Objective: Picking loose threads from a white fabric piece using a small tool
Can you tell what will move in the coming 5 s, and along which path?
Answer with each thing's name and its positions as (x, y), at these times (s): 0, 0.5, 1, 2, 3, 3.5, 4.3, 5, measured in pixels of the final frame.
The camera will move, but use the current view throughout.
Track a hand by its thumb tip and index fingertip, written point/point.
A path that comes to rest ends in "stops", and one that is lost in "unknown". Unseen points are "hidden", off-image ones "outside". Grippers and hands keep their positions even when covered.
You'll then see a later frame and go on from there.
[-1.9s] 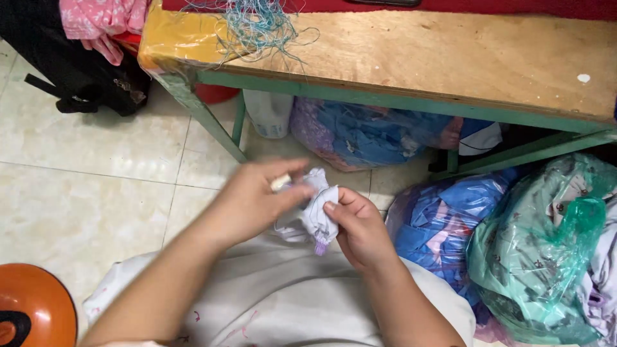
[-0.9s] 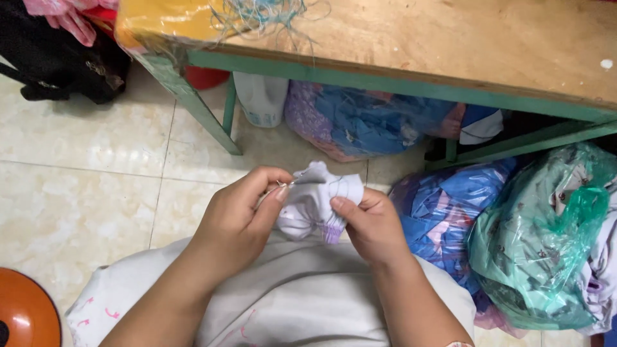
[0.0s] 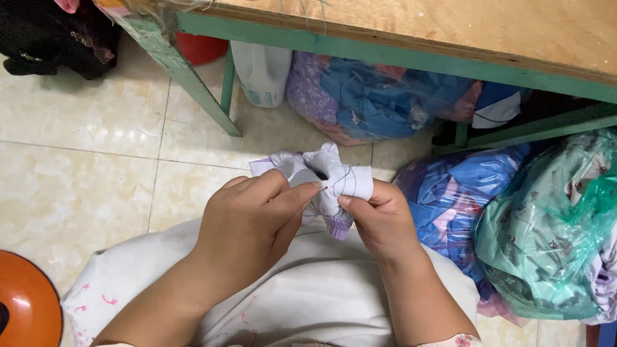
left hand: (294, 199)/(314, 189) (296, 195)/(316, 188) (292, 185)/(307, 170) (299, 193)/(319, 184) (290, 185)/(305, 170) (292, 196)/(318, 191) (292, 202)/(320, 193) (286, 188)/(300, 173)

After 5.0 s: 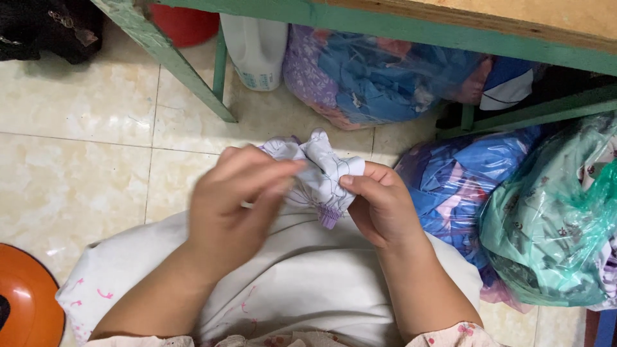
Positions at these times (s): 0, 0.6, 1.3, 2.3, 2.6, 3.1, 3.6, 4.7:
left hand: (280, 181)/(295, 164) (291, 186)/(317, 182) (297, 188)/(319, 181) (293, 189)/(320, 183) (285, 174)/(298, 161) (296, 187)/(321, 182) (289, 188)/(313, 184) (293, 190)/(318, 188)

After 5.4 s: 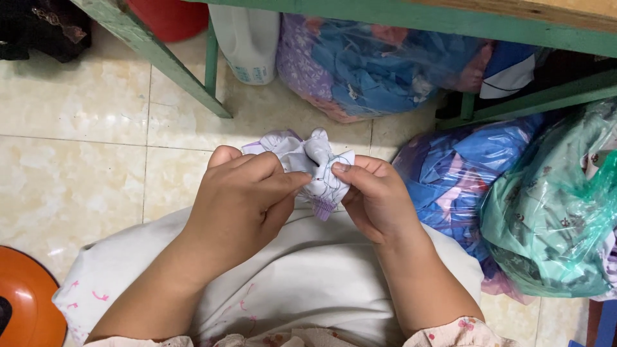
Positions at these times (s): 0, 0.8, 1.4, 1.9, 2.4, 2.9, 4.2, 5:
small cream-handled seam ripper: hidden (217, 174) (313, 180) (301, 185) hidden hidden hidden (314, 178)
left hand: (285, 185)/(311, 182) (261, 169)/(274, 158) (287, 187)/(312, 181) (293, 184)/(312, 177) (288, 192)/(310, 185) (293, 190)/(311, 183) (290, 191)/(310, 181) (291, 185)/(311, 179)
right hand: (334, 169)/(330, 177) (335, 166)/(326, 169) (333, 169)/(326, 173) (331, 171)/(324, 170) (330, 172)/(323, 168) (329, 172)/(324, 170) (325, 179)/(320, 158) (327, 172)/(323, 162)

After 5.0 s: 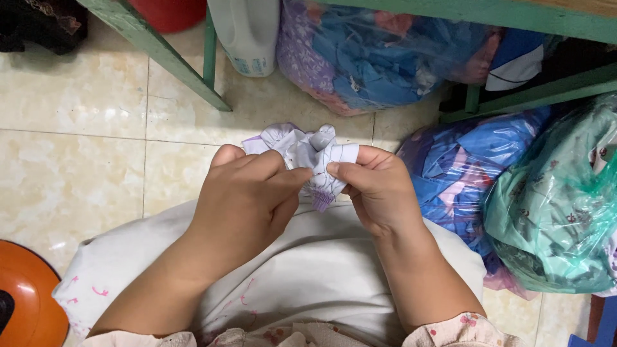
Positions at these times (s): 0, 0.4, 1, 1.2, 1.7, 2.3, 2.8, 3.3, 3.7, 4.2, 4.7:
small cream-handled seam ripper: (314, 174) (314, 174) (232, 163) (262, 166) (317, 172) hidden hidden (317, 171) stops
left hand: (291, 181)/(311, 176) (293, 183)/(310, 174) (249, 171)/(255, 157) (284, 183)/(310, 175) (290, 180)/(314, 172) (293, 178)/(314, 171) (296, 181)/(315, 172) (297, 181)/(314, 170) (298, 178)/(315, 171) (293, 184)/(314, 178) (300, 180)/(316, 169)

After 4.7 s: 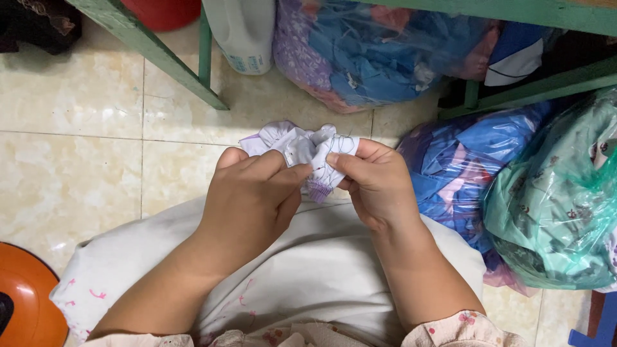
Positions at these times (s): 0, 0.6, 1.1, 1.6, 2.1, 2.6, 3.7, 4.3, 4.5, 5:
white fabric piece with purple trim: (308, 154) (309, 153) (312, 154) (314, 158) (290, 159) (303, 164) stops
small cream-handled seam ripper: (314, 170) (315, 168) (281, 156) (242, 141) (195, 124) (266, 161) (304, 183) (310, 181) (317, 180) (291, 188)
left hand: (296, 180)/(312, 168) (296, 179)/(312, 166) (302, 173)/(319, 165) (293, 157)/(307, 147) (207, 136)/(212, 116) (298, 152)/(296, 161) (289, 193)/(299, 179) (297, 186)/(314, 176) (303, 184)/(317, 174) (312, 188)/(311, 171)
right hand: (329, 158)/(328, 150) (328, 157)/(328, 149) (330, 156)/(331, 149) (319, 165)/(318, 154) (303, 180)/(301, 162) (306, 184)/(301, 163) (334, 175)/(326, 183) (335, 173)/(326, 181) (331, 176)/(319, 172) (328, 177)/(319, 177)

